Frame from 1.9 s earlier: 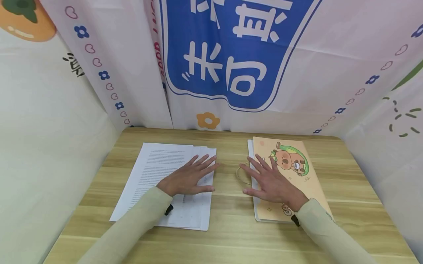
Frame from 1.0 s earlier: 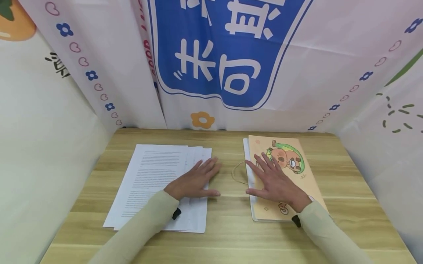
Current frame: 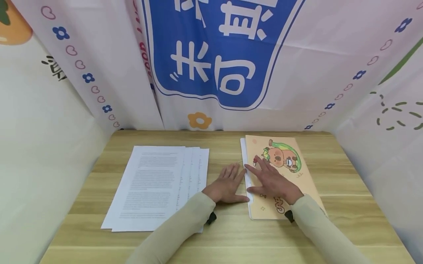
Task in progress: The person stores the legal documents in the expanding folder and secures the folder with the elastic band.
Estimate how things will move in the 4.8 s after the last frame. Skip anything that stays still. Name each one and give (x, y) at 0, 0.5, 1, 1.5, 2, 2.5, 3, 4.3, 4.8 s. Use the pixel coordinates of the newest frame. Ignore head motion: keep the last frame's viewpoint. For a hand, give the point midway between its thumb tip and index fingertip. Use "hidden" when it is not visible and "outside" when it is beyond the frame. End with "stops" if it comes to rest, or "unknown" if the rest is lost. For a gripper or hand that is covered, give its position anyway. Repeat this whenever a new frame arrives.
left hand: (242, 183) (241, 183) (242, 183) (241, 183) (241, 183) (241, 184) (239, 185) (125, 185) (121, 192)

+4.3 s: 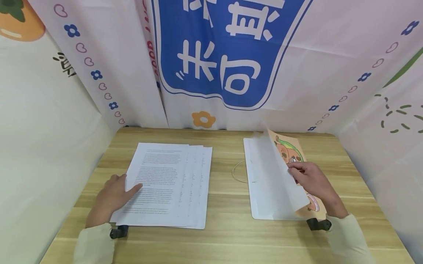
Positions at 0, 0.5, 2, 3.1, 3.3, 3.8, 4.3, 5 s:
left hand: (129, 180) (125, 187) (119, 186) (110, 178) (113, 183) (117, 189) stops
right hand: (281, 168) (288, 165) (294, 163) stops

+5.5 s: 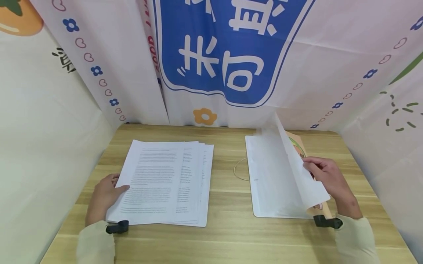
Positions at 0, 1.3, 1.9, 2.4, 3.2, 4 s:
white printed document: (149, 180) (181, 167) (211, 164) (220, 166) (229, 163) (231, 168)
left hand: (117, 181) (148, 164) (178, 160) (187, 159) (197, 158) (198, 160)

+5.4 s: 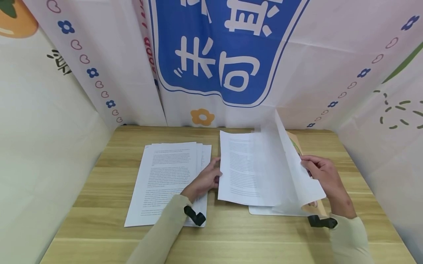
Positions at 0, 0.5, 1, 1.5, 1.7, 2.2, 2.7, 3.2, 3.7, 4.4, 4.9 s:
white printed document: (249, 168) (255, 169) (263, 169) (270, 171) stops
left hand: (216, 164) (224, 166) (231, 167) (239, 171) (241, 171) (244, 172) (245, 172) (228, 171) (159, 173) (136, 183) (134, 184)

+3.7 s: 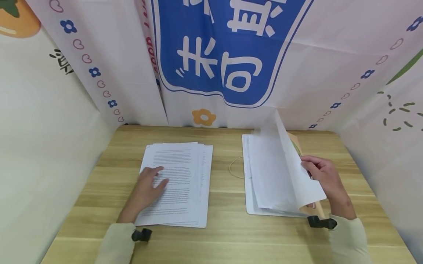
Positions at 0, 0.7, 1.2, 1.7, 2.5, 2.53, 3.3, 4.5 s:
white printed document: (166, 183) (166, 182) (165, 181) (161, 182) (157, 183) (157, 183) (172, 170) (209, 173)
left hand: (161, 173) (138, 183) (135, 184) (130, 182) (122, 174) (122, 174) (135, 167) (176, 163)

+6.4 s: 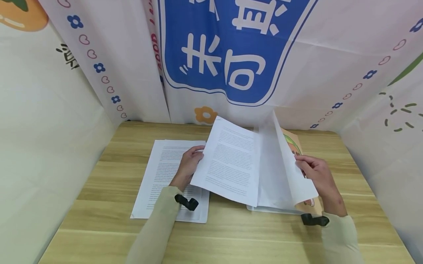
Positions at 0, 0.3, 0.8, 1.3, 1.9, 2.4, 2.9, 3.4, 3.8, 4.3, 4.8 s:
white printed document: (232, 161) (231, 159) (234, 157) (239, 157) (237, 159) (240, 160) (242, 157) (248, 161) (254, 163) (259, 165) (262, 166)
left hand: (199, 150) (198, 147) (200, 147) (204, 151) (203, 153) (206, 153) (207, 151) (213, 153) (219, 157) (223, 160) (227, 160)

